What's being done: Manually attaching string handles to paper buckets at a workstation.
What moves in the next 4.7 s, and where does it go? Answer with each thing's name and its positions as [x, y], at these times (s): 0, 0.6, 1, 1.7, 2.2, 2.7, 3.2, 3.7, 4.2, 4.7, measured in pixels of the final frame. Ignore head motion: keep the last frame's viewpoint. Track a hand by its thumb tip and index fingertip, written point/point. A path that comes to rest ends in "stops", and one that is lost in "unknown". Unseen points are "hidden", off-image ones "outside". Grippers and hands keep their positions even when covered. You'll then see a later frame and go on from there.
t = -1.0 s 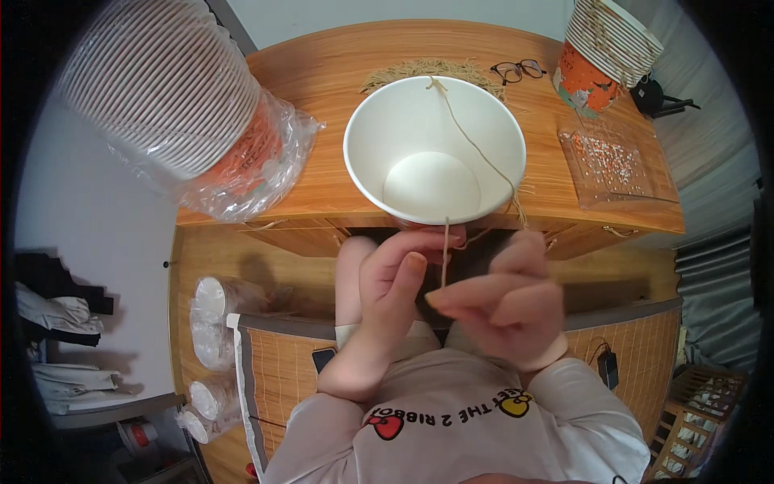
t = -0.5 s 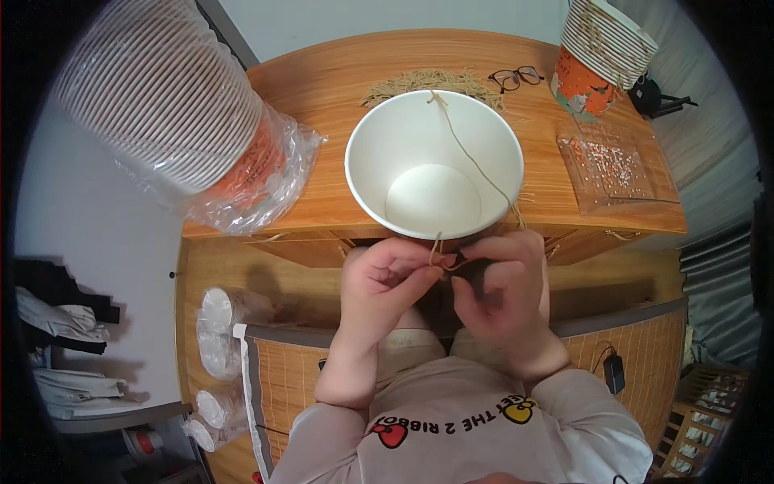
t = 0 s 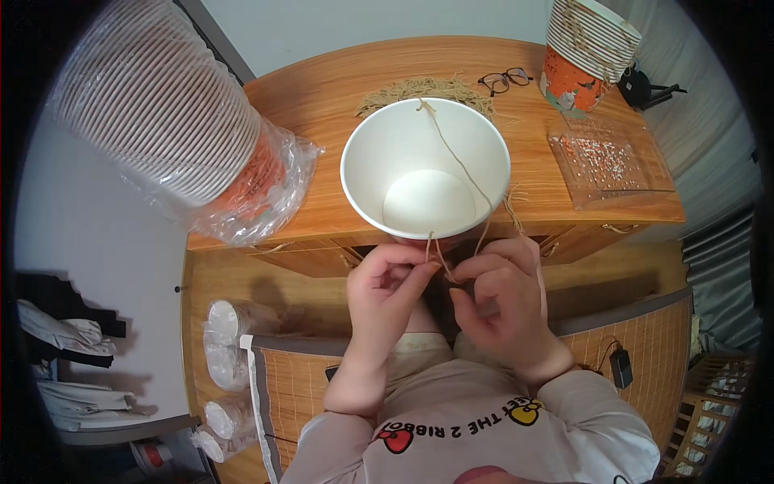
tan twine handle: [490, 206] [474, 207] [473, 207] [465, 208] [463, 209] [464, 210] stops
left hand: [428, 267]/[424, 258] [426, 262]/[416, 255] [431, 274]/[422, 256] [410, 262]/[401, 253] [411, 260]/[401, 253] [408, 270]/[396, 255] [411, 268]/[403, 260] [411, 266]/[405, 260] [419, 269]/[413, 259] [424, 264]/[420, 250]
right hand: [458, 288]/[481, 294] [459, 274]/[495, 278] [449, 277]/[483, 291] [422, 269]/[433, 271] [422, 271]/[435, 279] [425, 263]/[440, 275] [433, 261]/[448, 280] [431, 268]/[441, 278] [448, 266]/[477, 277] [447, 265]/[476, 268]

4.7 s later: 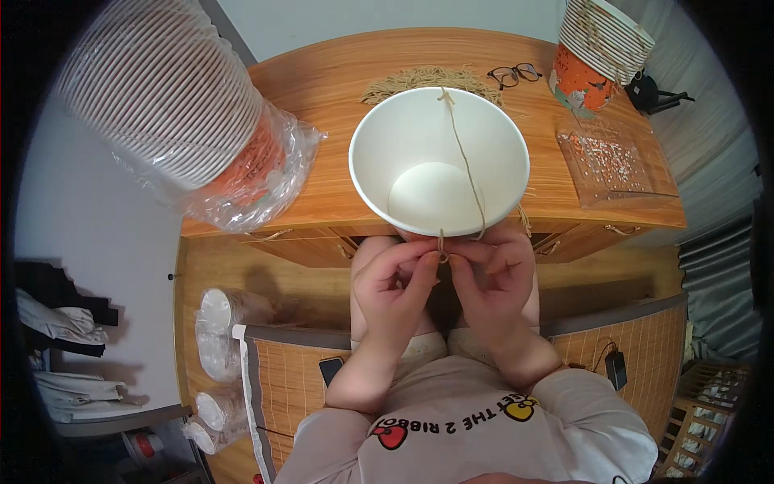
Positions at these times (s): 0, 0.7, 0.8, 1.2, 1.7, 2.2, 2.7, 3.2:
orange paper bucket with white interior: [439, 163] [437, 160] [437, 160] [436, 157] [436, 156] [437, 162] [462, 173] [552, 164]
tan twine handle: [479, 206] [484, 197] [485, 198] [482, 199] [481, 196] [488, 197] [543, 175] [631, 132]
left hand: [430, 256]/[427, 241] [441, 250]/[438, 242] [442, 249]/[440, 243] [433, 240]/[437, 238] [451, 262]/[457, 246] [455, 257]/[456, 249] [454, 263]/[453, 265] [410, 349]/[402, 329]
right hand: [455, 258]/[486, 262] [455, 265]/[471, 256] [454, 268]/[467, 254] [466, 263]/[492, 285] [471, 261]/[499, 263] [477, 268]/[502, 265] [525, 232]/[540, 202] [613, 139]/[613, 78]

